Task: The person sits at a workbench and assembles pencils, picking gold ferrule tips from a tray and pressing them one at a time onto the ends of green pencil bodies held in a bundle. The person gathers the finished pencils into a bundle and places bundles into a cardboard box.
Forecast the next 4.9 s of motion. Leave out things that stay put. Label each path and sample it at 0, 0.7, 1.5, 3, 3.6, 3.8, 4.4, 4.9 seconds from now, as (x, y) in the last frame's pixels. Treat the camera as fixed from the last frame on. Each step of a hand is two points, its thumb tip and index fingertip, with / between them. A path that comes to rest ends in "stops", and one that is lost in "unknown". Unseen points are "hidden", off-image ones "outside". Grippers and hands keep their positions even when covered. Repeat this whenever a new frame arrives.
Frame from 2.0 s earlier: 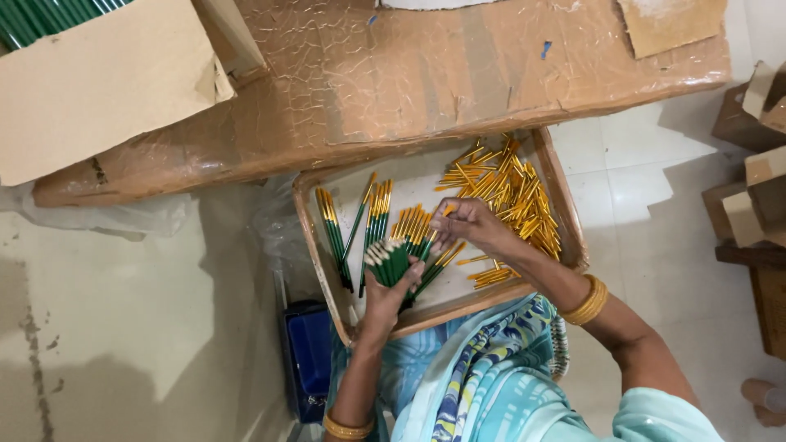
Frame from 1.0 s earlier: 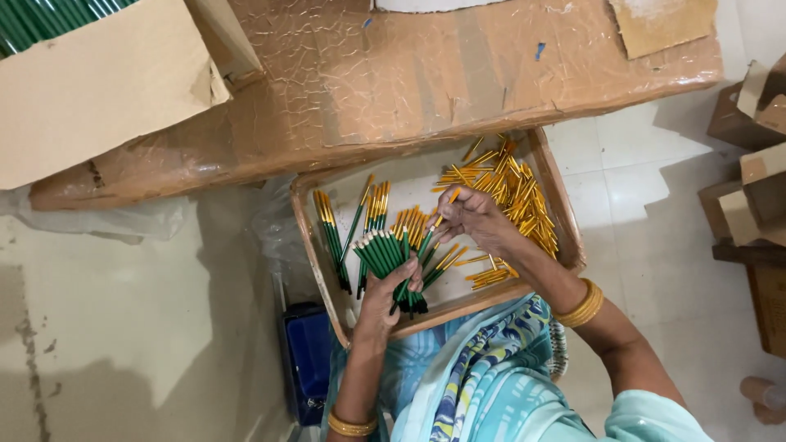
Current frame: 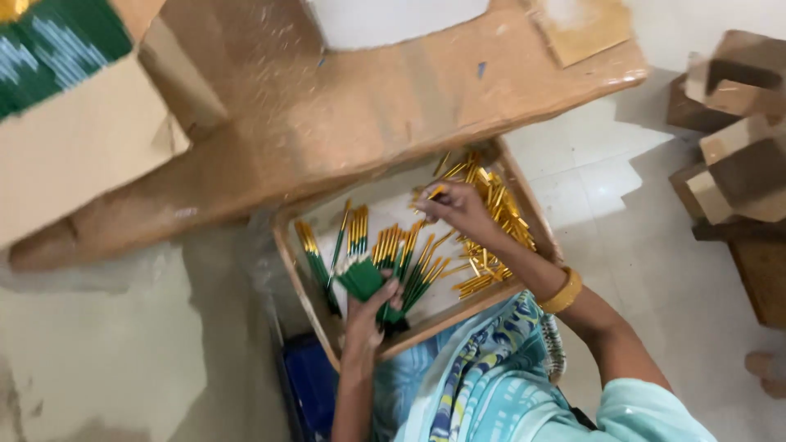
bundle of green pencil bodies: (367, 284) (390, 289) (374, 280) (376, 282) (368, 293) (358, 295) (370, 283) (370, 297)
left hand: (390, 289)/(383, 276) (403, 291)/(390, 280) (396, 278)/(395, 269) (401, 286)/(396, 271) (386, 292)/(372, 285) (380, 298)/(377, 293) (392, 284)/(394, 275) (388, 300)/(383, 296)
right hand: (422, 209)/(420, 206) (425, 231)/(426, 240) (425, 213)/(424, 218) (420, 221)/(416, 226) (407, 192)/(413, 181) (414, 193)/(417, 194) (419, 221)/(417, 228) (428, 209)/(424, 197)

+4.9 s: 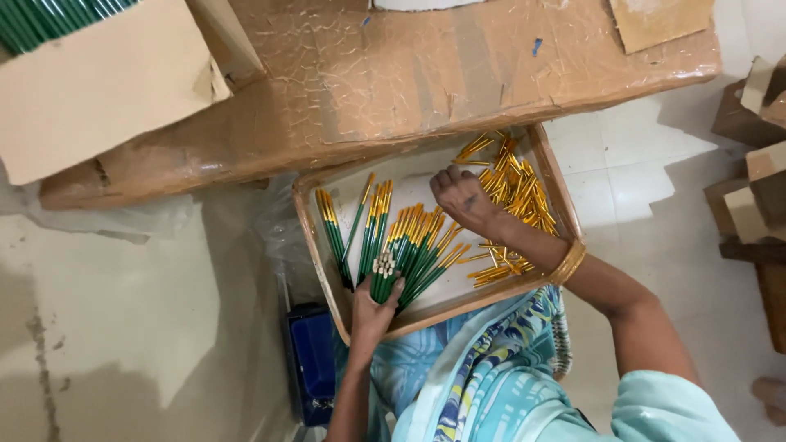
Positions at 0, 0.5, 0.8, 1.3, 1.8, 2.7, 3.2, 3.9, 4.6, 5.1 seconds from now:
bundle of green pencil bodies: (383, 277) (379, 266) (389, 265) (407, 281) (375, 271) (389, 277) (367, 273) (399, 277) (373, 275) (396, 276)
gold ferrule tip: hidden (438, 206) (443, 220) hidden hidden hidden hidden hidden hidden hidden
gold ferrule tip: hidden hidden hidden hidden hidden hidden (451, 188) (441, 222) hidden hidden
gold ferrule tip: hidden hidden hidden hidden hidden hidden hidden (441, 192) (438, 196) (441, 224)
left hand: (401, 282)/(396, 278) (402, 267)/(403, 255) (413, 268)/(413, 257) (410, 288)/(403, 270) (400, 274)/(395, 260) (392, 288)/(386, 261) (389, 272)/(392, 272) (418, 273)/(414, 265) (395, 277)/(393, 262) (417, 272)/(415, 267)
right hand: (449, 193)/(446, 181) (437, 203)/(432, 208) (445, 217)/(441, 225) (428, 229)/(428, 235) (430, 198)/(431, 199) (447, 211)/(444, 199) (436, 187)/(443, 177) (438, 229)/(436, 234) (429, 204)/(430, 202) (435, 224)/(435, 230)

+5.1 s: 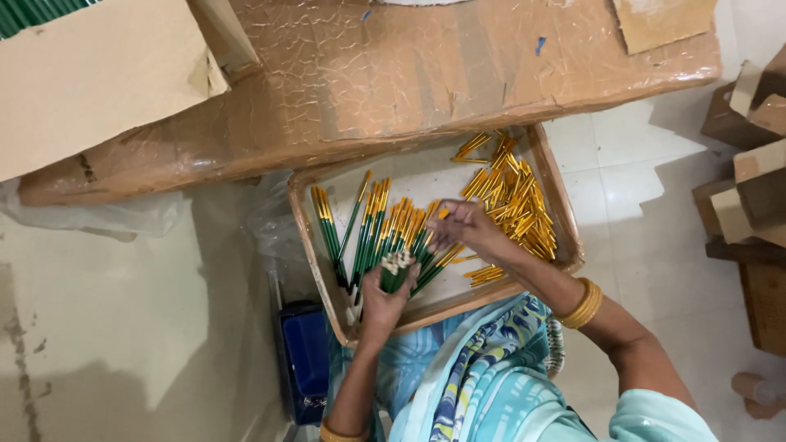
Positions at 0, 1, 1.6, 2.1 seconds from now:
bundle of green pencil bodies: (394, 271) (387, 265) (390, 273) (372, 265)
left hand: (416, 268)/(413, 262) (410, 267)/(412, 257) (393, 284)/(380, 262) (400, 267)/(390, 253)
right hand: (433, 219)/(433, 225) (441, 208)/(437, 215) (468, 182)/(459, 167) (476, 153)/(454, 134)

